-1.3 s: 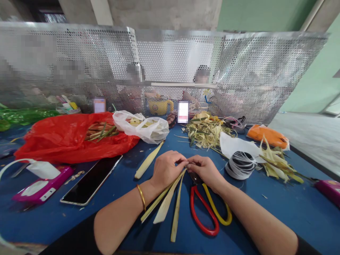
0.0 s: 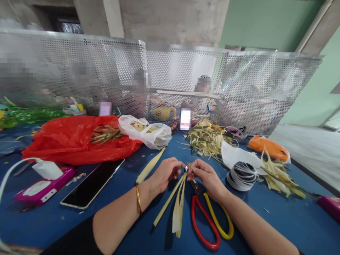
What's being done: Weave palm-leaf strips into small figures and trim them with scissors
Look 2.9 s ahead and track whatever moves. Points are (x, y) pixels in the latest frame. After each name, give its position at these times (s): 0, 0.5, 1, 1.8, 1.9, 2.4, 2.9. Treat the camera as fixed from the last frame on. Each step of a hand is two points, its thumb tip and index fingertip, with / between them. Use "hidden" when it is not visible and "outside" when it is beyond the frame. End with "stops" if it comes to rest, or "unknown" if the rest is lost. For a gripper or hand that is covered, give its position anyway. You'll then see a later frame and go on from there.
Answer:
bunch of pale palm-leaf strips: (180, 188) (176, 188) (179, 189) (174, 175) (173, 175) (172, 153) (172, 138)
scissors with red and yellow handles: (205, 208) (205, 208) (205, 208) (205, 208) (205, 208) (203, 204) (222, 179)
left hand: (184, 165)/(181, 167) (183, 166)/(181, 171) (187, 165)/(187, 171) (191, 163)/(186, 168) (192, 162)/(183, 168) (188, 142)/(182, 146) (186, 131)/(182, 136)
right hand: (191, 167)/(192, 172) (187, 173)/(189, 177) (185, 174)/(188, 179) (192, 165)/(190, 170) (190, 170)/(187, 175) (209, 207)/(204, 194) (212, 179)/(208, 170)

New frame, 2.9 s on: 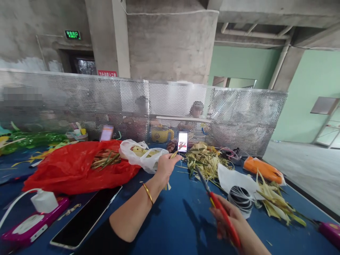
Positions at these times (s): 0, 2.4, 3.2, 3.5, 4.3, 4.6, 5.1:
bunch of pale palm-leaf strips: (169, 163) hidden (177, 218) (185, 193) (188, 185) (187, 185) (190, 188)
scissors with red and yellow handles: (217, 204) (208, 185) (200, 202) stops
right hand: (208, 205)/(205, 195) (198, 185)/(200, 183) (188, 199)/(184, 196) (195, 186)/(190, 189) (190, 189)/(191, 194) (189, 187)/(190, 193) (191, 185)/(194, 191)

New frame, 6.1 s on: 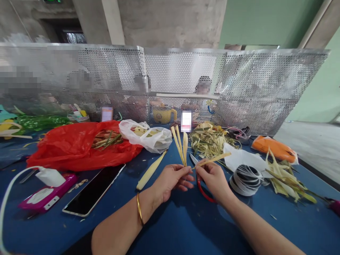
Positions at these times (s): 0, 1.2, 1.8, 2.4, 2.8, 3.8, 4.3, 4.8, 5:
bunch of pale palm-leaf strips: (185, 163) (191, 171) (185, 168) (184, 170) (191, 174) (190, 173) (184, 168) (186, 168) (187, 167)
left hand: (191, 167)/(192, 173) (200, 182)/(196, 187) (192, 167)/(192, 166) (193, 169)/(192, 173) (200, 184)/(199, 189) (195, 172)/(196, 176) (188, 164)/(189, 169) (191, 165)/(193, 169) (191, 165)/(194, 167)
right hand: (196, 166)/(196, 172) (190, 173)/(195, 176) (196, 165)/(200, 172) (202, 158)/(195, 163) (192, 172)/(196, 177) (196, 165)/(198, 170) (186, 178)/(194, 183) (190, 171)/(186, 172) (189, 172)/(188, 173)

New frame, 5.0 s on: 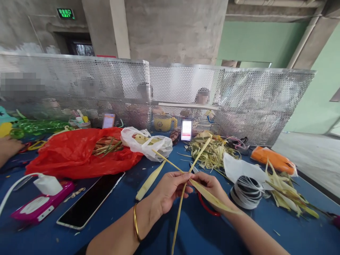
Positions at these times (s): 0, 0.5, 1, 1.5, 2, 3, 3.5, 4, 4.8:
bunch of pale palm-leaf strips: (188, 177) (189, 178) (183, 175) (184, 177) (184, 177) (180, 178) (183, 181) (186, 182) (193, 180)
left hand: (192, 175)/(194, 177) (192, 174)/(196, 178) (187, 172)/(190, 175) (188, 172)/(192, 177) (190, 175)/(191, 177) (182, 170)/(187, 176) (186, 170)/(190, 178) (189, 169)/(192, 178) (195, 176)/(197, 182)
right hand: (190, 182)/(188, 184) (191, 180)/(194, 191) (187, 192)/(188, 192) (193, 181)/(195, 184) (197, 180)/(198, 182) (188, 201)/(186, 207) (179, 211)/(174, 205) (190, 200)/(181, 194) (197, 177)/(198, 182)

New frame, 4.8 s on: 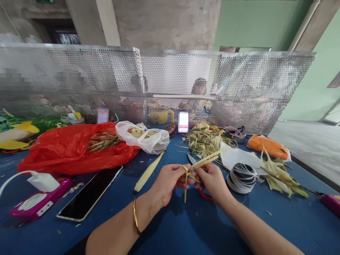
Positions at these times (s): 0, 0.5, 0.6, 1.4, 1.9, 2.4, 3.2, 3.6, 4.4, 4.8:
bunch of pale palm-leaf strips: (190, 169) (191, 168) (188, 164) (186, 171) (195, 170) (196, 172) (189, 170) (188, 171) (192, 174) (194, 182)
left hand: (191, 165)/(193, 171) (194, 172)/(196, 169) (190, 167)/(192, 165) (189, 165)/(186, 166) (196, 171)/(196, 174) (199, 176)/(196, 173) (190, 169)/(189, 167) (189, 170)/(189, 166) (194, 174)/(193, 173) (197, 184)/(200, 185)
right hand: (193, 167)/(195, 171) (193, 166)/(193, 170) (191, 168)/(192, 171) (191, 178)/(184, 177) (197, 164)/(203, 174) (197, 166)/(202, 176) (197, 168)/(193, 169) (196, 168)/(201, 179) (194, 172)/(200, 183) (191, 171)/(197, 180)

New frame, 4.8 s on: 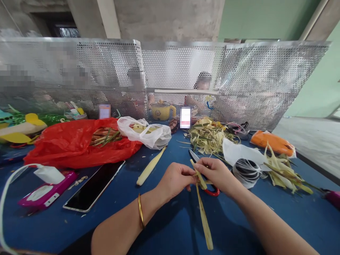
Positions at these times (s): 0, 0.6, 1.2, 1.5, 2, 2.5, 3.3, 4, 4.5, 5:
bunch of pale palm-leaf strips: (196, 177) (200, 184) (194, 174) (193, 173) (188, 167) (183, 169) (185, 164) (194, 171) (194, 177) (198, 178)
left hand: (199, 179)/(202, 180) (206, 186)/(205, 190) (200, 171)/(197, 178) (198, 172)/(194, 178) (194, 166)/(192, 172) (192, 161)/(190, 166) (191, 159)/(185, 165) (199, 166)/(198, 177) (203, 175)/(199, 184) (207, 184)/(205, 195)
right hand: (193, 166)/(199, 174) (203, 151)/(206, 159) (200, 157)/(199, 156) (196, 168)/(196, 173) (200, 167)/(194, 166) (182, 185)/(184, 190) (194, 166)/(196, 174) (194, 161)/(197, 170) (195, 163)/(196, 170) (192, 162)/(195, 169)

